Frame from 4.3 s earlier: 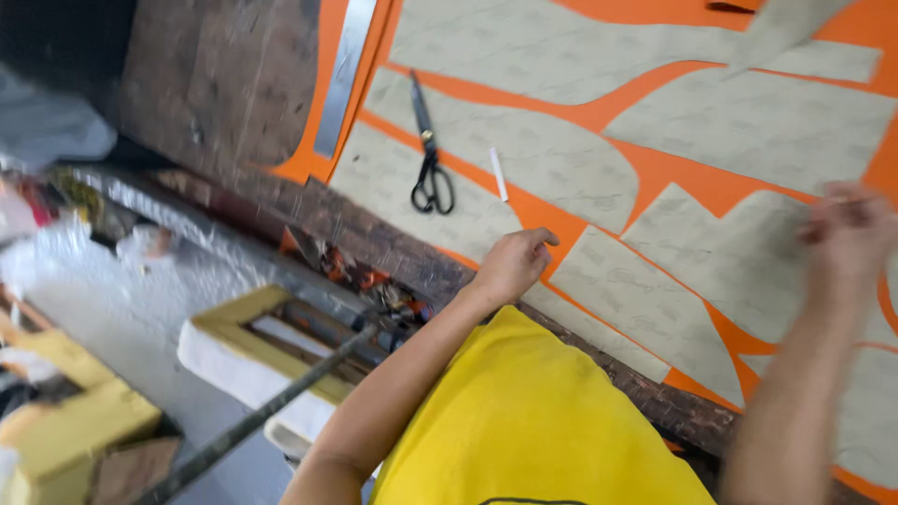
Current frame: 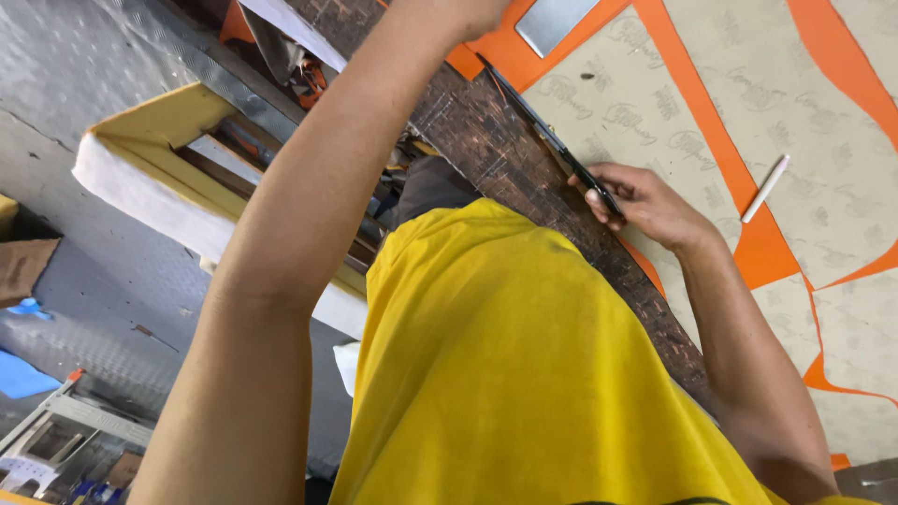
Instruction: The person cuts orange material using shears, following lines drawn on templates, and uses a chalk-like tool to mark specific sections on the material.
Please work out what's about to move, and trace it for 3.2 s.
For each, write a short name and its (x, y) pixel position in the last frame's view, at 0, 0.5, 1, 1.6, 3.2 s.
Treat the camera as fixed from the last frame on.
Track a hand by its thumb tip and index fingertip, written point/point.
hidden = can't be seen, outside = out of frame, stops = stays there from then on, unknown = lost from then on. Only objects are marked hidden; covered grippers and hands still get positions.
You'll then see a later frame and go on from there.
black-handled shears: (550, 140) (546, 137) (527, 125) (556, 232) (355, 133)
small orange scrap: hidden hidden (457, 70) (373, 172) hidden
right hand: (588, 195)/(572, 188) (586, 193)/(566, 182) (558, 183)/(547, 176) (576, 298)/(569, 279) (310, 193)/(314, 175)

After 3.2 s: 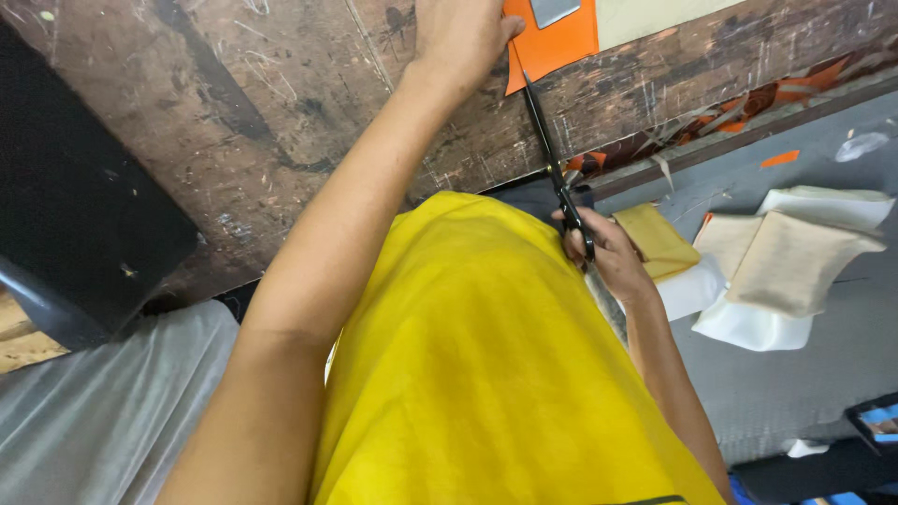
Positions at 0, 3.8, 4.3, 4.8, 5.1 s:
black-handled shears: (551, 161) (506, 88) (502, 81) (492, 71) (494, 43)
right hand: (569, 230)/(556, 216) (528, 163)/(512, 149) (521, 156)/(507, 146) (515, 155)/(502, 142) (517, 133)/(500, 119)

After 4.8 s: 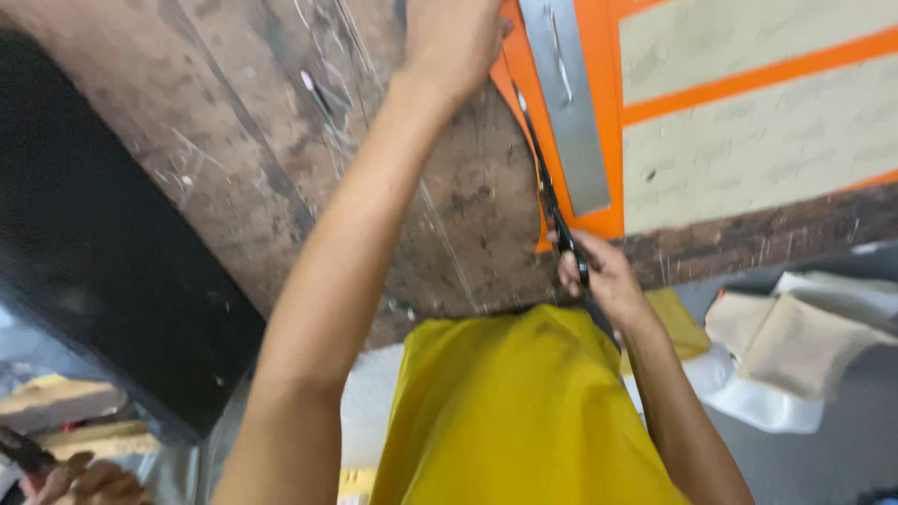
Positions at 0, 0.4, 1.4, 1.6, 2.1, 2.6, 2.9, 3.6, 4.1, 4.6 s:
black-handled shears: (544, 182) (546, 159) (534, 115) (529, 100) (517, 60) (506, 31) outside outside outside (578, 173)
long tapered orange offcut: hidden (495, 27) outside outside outside outside outside outside outside (447, 125)
right hand: (565, 262)/(553, 243) (567, 244)/(551, 225) (553, 192)/(536, 180) (545, 179)/(530, 167) (538, 149)/(522, 136) (526, 120)/(511, 111) (515, 95)/(500, 86) (500, 50)/(488, 45) (491, 41)/(478, 39) (614, 248)/(593, 230)

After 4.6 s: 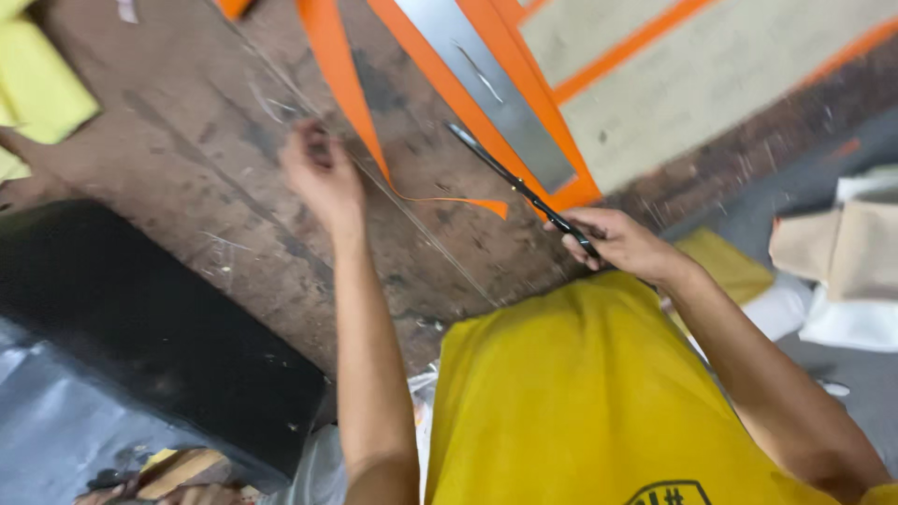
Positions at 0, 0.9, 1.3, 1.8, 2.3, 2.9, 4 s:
black-handled shears: (519, 187) (616, 262) (613, 267) (606, 254) (602, 242) (594, 211) (574, 172)
left hand: (340, 141)/(325, 118) (544, 212)/(546, 144) (542, 213)/(542, 149) (543, 215)/(537, 147) (546, 221)/(534, 144) (550, 222)/(523, 145) (549, 225)/(527, 141)
right hand: (572, 243)/(550, 232) (642, 315)/(625, 303) (633, 319)/(618, 306) (627, 309)/(613, 294) (622, 294)/(607, 279) (619, 266)/(604, 253) (597, 225)/(584, 214)

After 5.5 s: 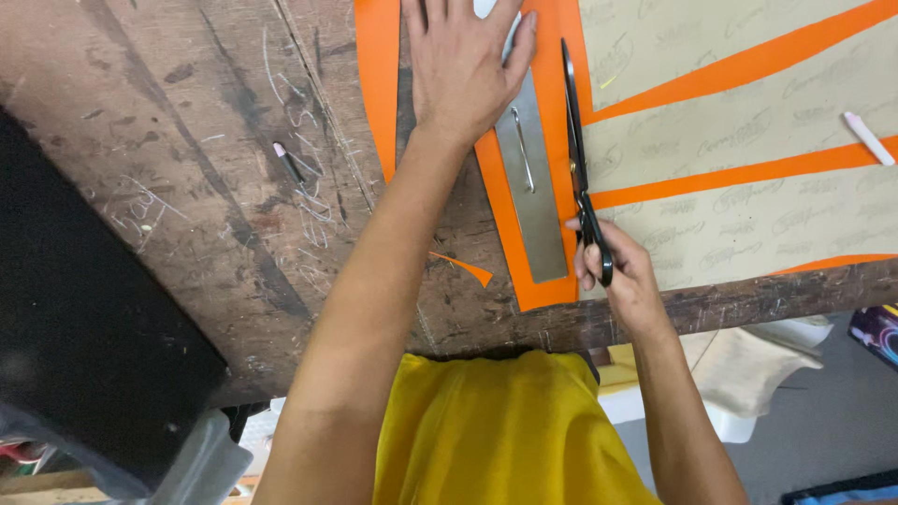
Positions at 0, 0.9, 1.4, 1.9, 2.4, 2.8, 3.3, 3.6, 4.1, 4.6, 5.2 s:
black-handled shears: (579, 175) (573, 132) (569, 97) (575, 69) (596, 50) (621, 8) outside outside outside outside outside
long tapered orange offcut: (377, 70) (377, 70) (377, 70) (377, 70) (377, 70) (377, 70) (377, 70) (377, 70) (377, 70) (377, 70) (389, 112)
right hand: (586, 249)/(571, 228) (587, 209)/(568, 192) (584, 182)/(566, 167) (595, 150)/(581, 136) (624, 129)/(608, 115) (674, 83)/(647, 72) (750, 5)/outside outside outside outside outside

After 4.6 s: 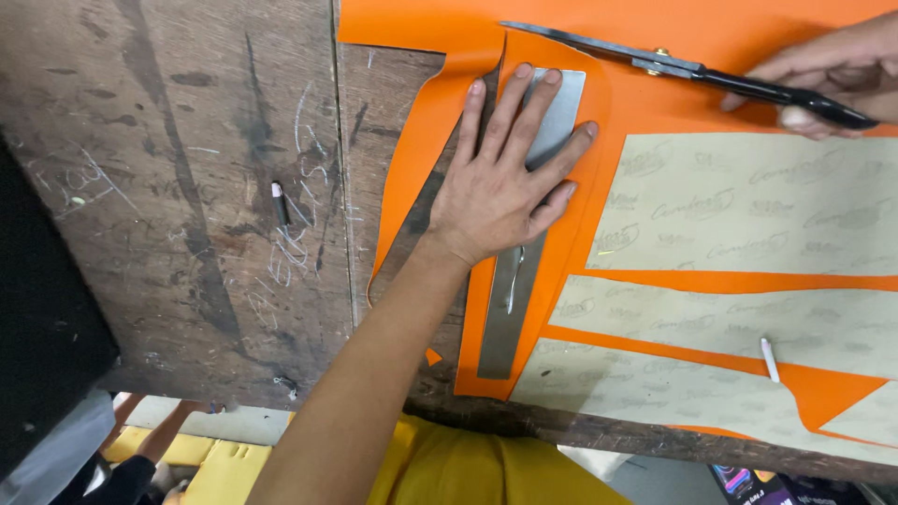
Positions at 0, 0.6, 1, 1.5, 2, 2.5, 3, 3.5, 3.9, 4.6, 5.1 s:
black-handled shears: (671, 66) (644, 62) (625, 40) (569, 15) (531, 20) (604, 168) (536, 218) (533, 198) (646, 290) (805, 421) (858, 413)
long metal plate with handle: (516, 257) (516, 257) (516, 257) (516, 257) (516, 257) (516, 257) (516, 257) (516, 257) (516, 257) (516, 257) (558, 274)
long tapered orange offcut: (424, 129) (397, 205) (400, 199) (403, 204) (402, 200) (389, 218) (385, 204) (382, 212) (385, 210) hidden hidden
left hand: (575, 186)/(594, 128) (501, 150)/(497, 93) (476, 152)/(504, 84) (476, 152)/(506, 76) (478, 154)/(506, 82) (471, 147)/(483, 108) (464, 127)/(479, 95) (464, 132)/(473, 102) (446, 210)/(462, 194) (457, 419)/(447, 404) (616, 310)/(610, 302)
right hand: (793, 129)/(749, 109) (766, 112)/(721, 78) (763, 94)/(714, 61) (701, 67)/(659, 46) (659, 62)/(615, 53) (656, 257)/(626, 237) (561, 290)/(534, 270) (546, 272)/(533, 255) (633, 357)/(617, 330) (766, 451)/(748, 427) (824, 430)/(811, 412)

